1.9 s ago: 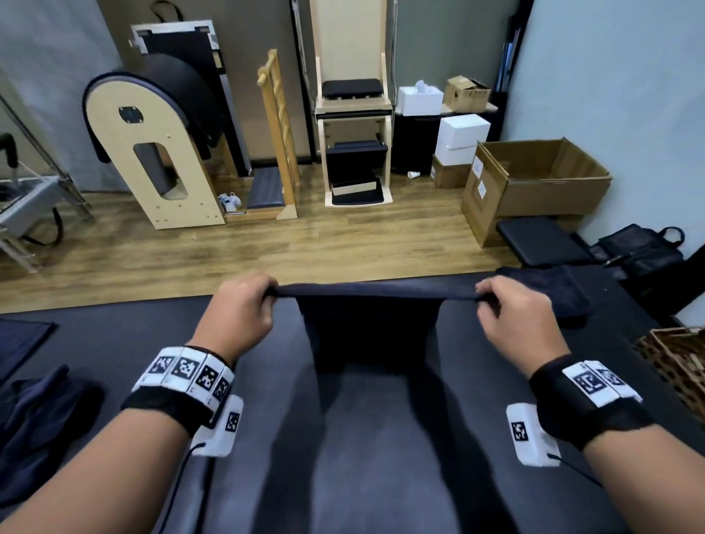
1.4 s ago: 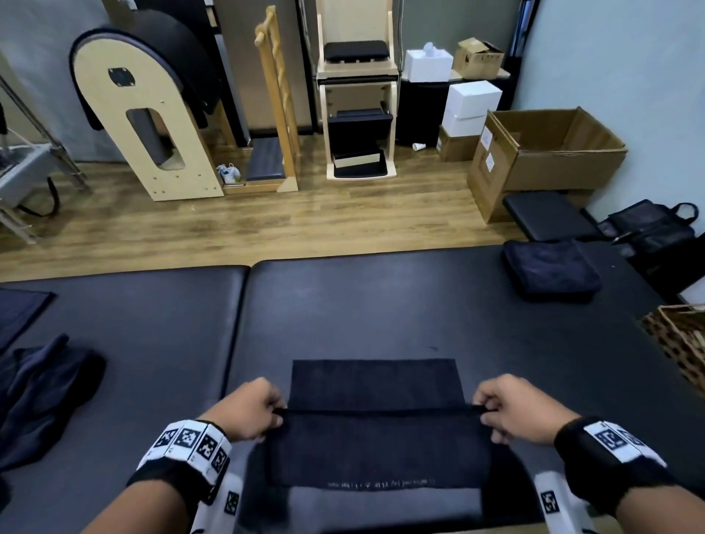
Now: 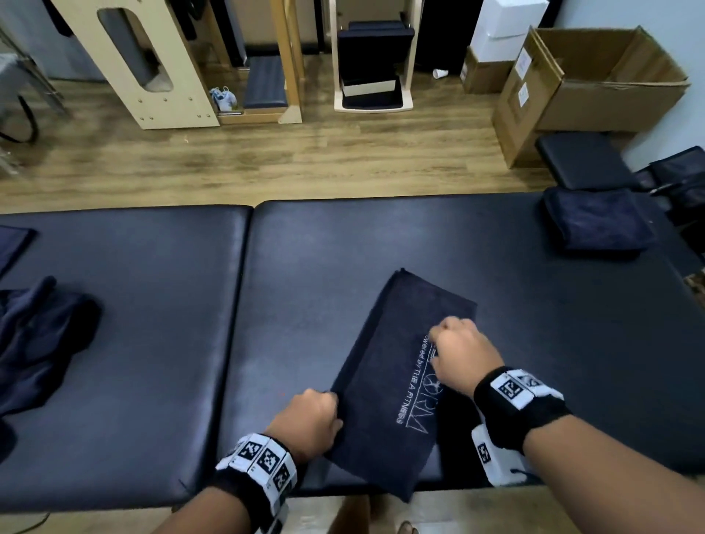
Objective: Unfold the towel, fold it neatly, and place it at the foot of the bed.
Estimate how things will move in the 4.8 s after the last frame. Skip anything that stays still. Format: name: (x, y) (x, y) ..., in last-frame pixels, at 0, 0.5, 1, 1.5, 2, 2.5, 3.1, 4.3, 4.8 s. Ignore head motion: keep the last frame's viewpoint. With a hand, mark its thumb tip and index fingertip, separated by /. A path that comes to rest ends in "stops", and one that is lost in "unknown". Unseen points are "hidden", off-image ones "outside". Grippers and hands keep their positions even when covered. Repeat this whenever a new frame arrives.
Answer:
dark navy towel with white logo: (399, 374) (407, 380) (409, 371) (410, 339) (409, 346) (413, 346) (463, 326) (550, 236) (550, 219)
left hand: (342, 428)/(331, 423) (354, 525)/(366, 481) (375, 454)/(373, 440) (402, 296)/(385, 282) (388, 314)/(372, 308) (392, 307)/(371, 310) (459, 289)/(445, 292) (592, 236)/(573, 214) (506, 377)/(498, 381)
right hand: (441, 361)/(438, 349) outside/(445, 489) (464, 455)/(458, 443) (463, 298)/(468, 300) (453, 319)/(461, 316) (445, 319)/(455, 326) (521, 305)/(526, 306) (667, 235)/(663, 222) (614, 321)/(612, 317)

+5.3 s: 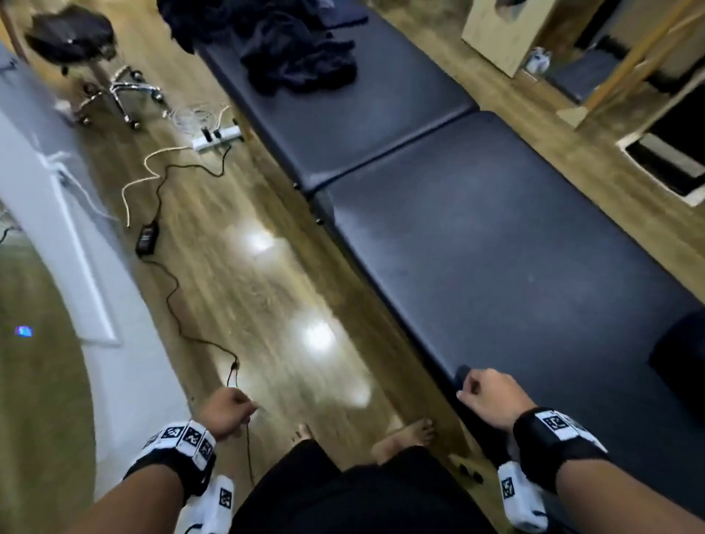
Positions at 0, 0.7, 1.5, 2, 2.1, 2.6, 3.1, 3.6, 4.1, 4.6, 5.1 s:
dark navy towel with white logo: (308, 61) (308, 61) (308, 61) (308, 61) (308, 61) (309, 53) (292, 34) (325, 2) (353, 57) (388, 95) (397, 103)
left hand: (250, 411)/(242, 427) (130, 355)/(131, 364) (95, 187)/(93, 195) (153, 92)/(149, 92) (169, 73)/(165, 73) (240, 2)/(244, 8) outside outside outside (393, 17)/(398, 19) (396, 22)/(400, 35)
right hand: (459, 394)/(468, 400) (331, 299)/(335, 300) (253, 165)/(254, 166) (260, 84)/(262, 86) (255, 58)/(263, 61) (285, 20)/(306, 17) outside outside (354, 0)/outside (400, 56)/(415, 53) (437, 66)/(444, 62)

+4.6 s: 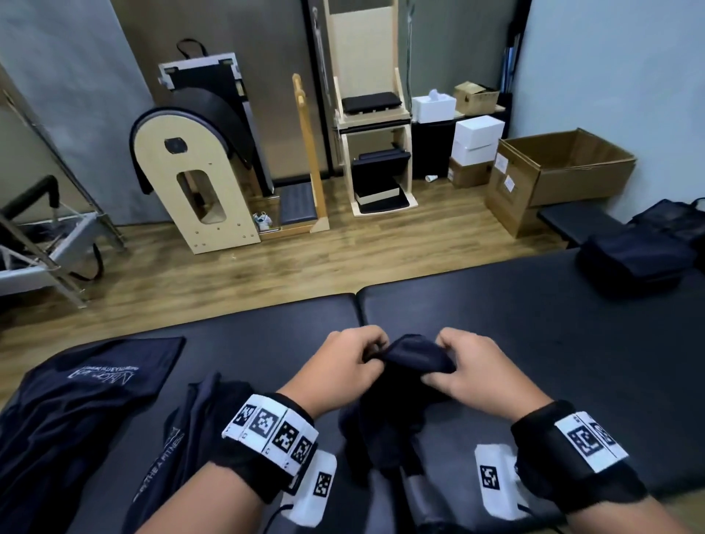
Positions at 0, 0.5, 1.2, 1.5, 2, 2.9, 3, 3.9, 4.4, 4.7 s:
dark navy towel with white logo: (397, 396) (402, 389) (394, 278) (385, 118) (474, 302) (504, 403) (493, 396) (467, 370) (458, 374) (459, 369)
left hand: (375, 362)/(386, 360) (356, 355)/(365, 357) (311, 169)/(325, 169) (279, 4)/outside (393, 355)/(404, 349) (451, 416)/(456, 423) (435, 389)/(440, 396) (399, 302)/(393, 304) (393, 311)/(391, 304) (390, 304)/(388, 301)
right hand: (426, 378)/(439, 363) (460, 348)/(485, 347) (478, 168)/(472, 167) outside (609, 334)/(592, 326) (637, 402)/(641, 412) (607, 375)/(605, 383) (496, 300)/(492, 303) (495, 297)/(493, 291) (500, 292)/(497, 291)

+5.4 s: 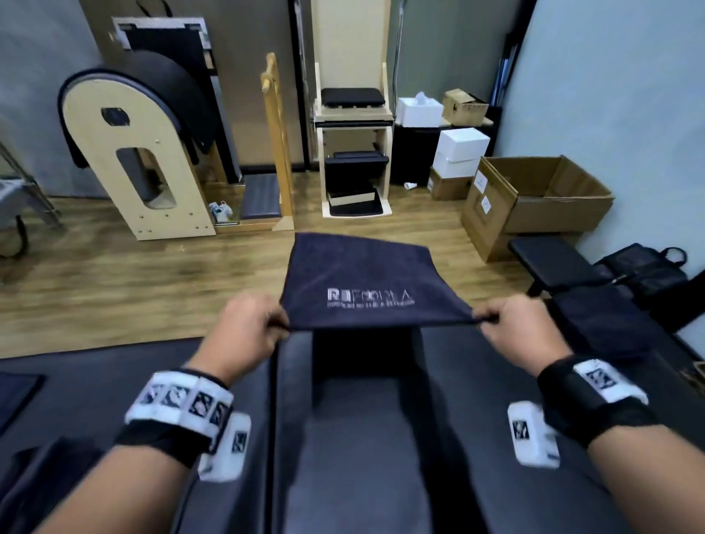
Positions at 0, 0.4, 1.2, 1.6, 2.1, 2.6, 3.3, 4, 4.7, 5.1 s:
dark navy towel with white logo: (369, 284) (380, 422) (393, 454) (392, 457) (389, 472) (403, 513) (405, 474) (402, 449) (415, 461) (494, 432)
left hand: (279, 342)/(283, 336) (291, 533)/(292, 533) (314, 407)/(315, 407) (316, 423)/(323, 416) (322, 508)/(313, 503) outside (365, 503)/(373, 485) (385, 445)/(384, 403) (394, 447)/(384, 449) (494, 411)/(484, 415)
right hand: (485, 326)/(473, 320) (504, 511)/(501, 520) (485, 416)/(484, 415) (460, 510)/(453, 480) (468, 472)/(464, 461) outside (465, 513)/(459, 495) (429, 453)/(433, 413) (451, 454)/(453, 448) (553, 414)/(559, 421)

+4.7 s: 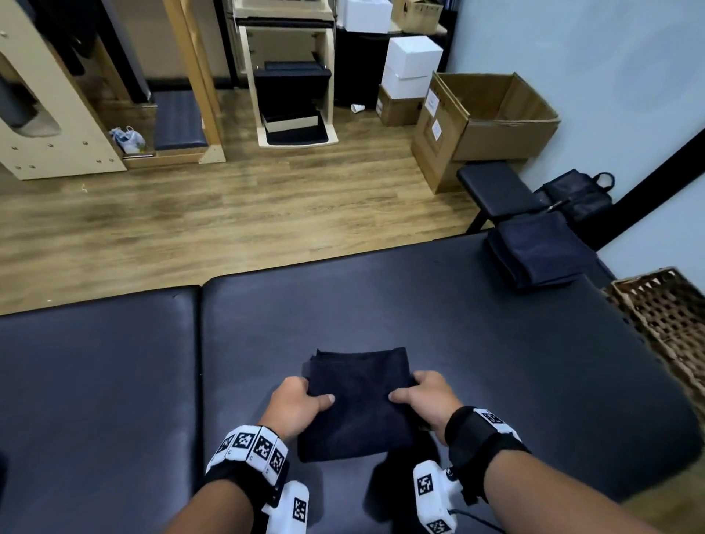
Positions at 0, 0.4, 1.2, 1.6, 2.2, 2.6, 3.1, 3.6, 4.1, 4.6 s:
dark navy towel with white logo: (359, 403) (433, 367) (520, 251) stops
left hand: (334, 398)/(325, 400) (435, 351)/(425, 356) (548, 261)/(536, 242) (533, 293)/(522, 296) outside outside outside outside outside outside
right hand: (392, 397)/(395, 391) (491, 347)/(496, 353) (593, 234)/(590, 226) (612, 257)/(603, 252) (536, 460)/(533, 455) outside outside outside outside outside

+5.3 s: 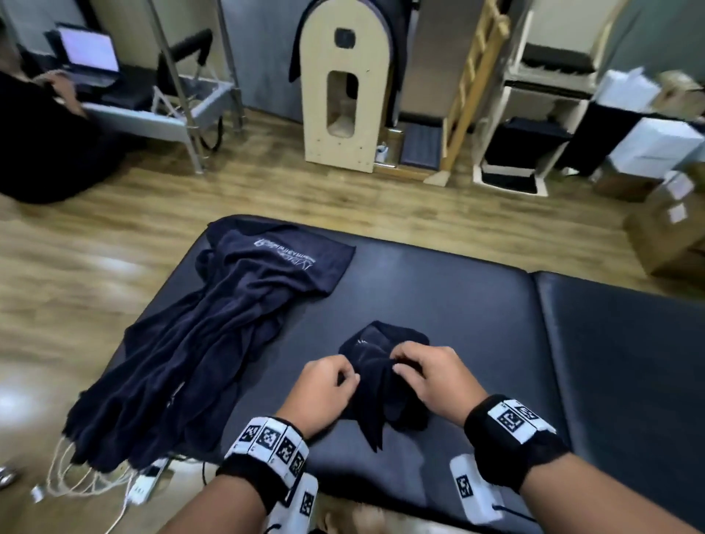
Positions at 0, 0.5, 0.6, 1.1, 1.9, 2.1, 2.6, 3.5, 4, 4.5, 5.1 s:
dark navy towel with white logo: (383, 374) (425, 384) (444, 388) (518, 360) (620, 406) (621, 405) (624, 395) (573, 330) (613, 62) (521, 282) (562, 418)
left hand: (360, 382)/(350, 381) (454, 362)/(439, 353) (468, 348)/(457, 344) (526, 304)/(524, 309) (630, 322)/(646, 286) (628, 310)/(680, 297) (628, 336)/(622, 324) (499, 228)/(502, 228) outside (454, 306)/(440, 306) (496, 454)/(485, 466)
right hand: (396, 366)/(393, 363) (458, 353)/(472, 356) (480, 348)/(496, 354) (625, 337)/(630, 331) (684, 370)/(661, 341) (674, 335)/(660, 325) (687, 333)/(677, 331) (692, 278)/(681, 284) outside (648, 353)/(644, 343) outside

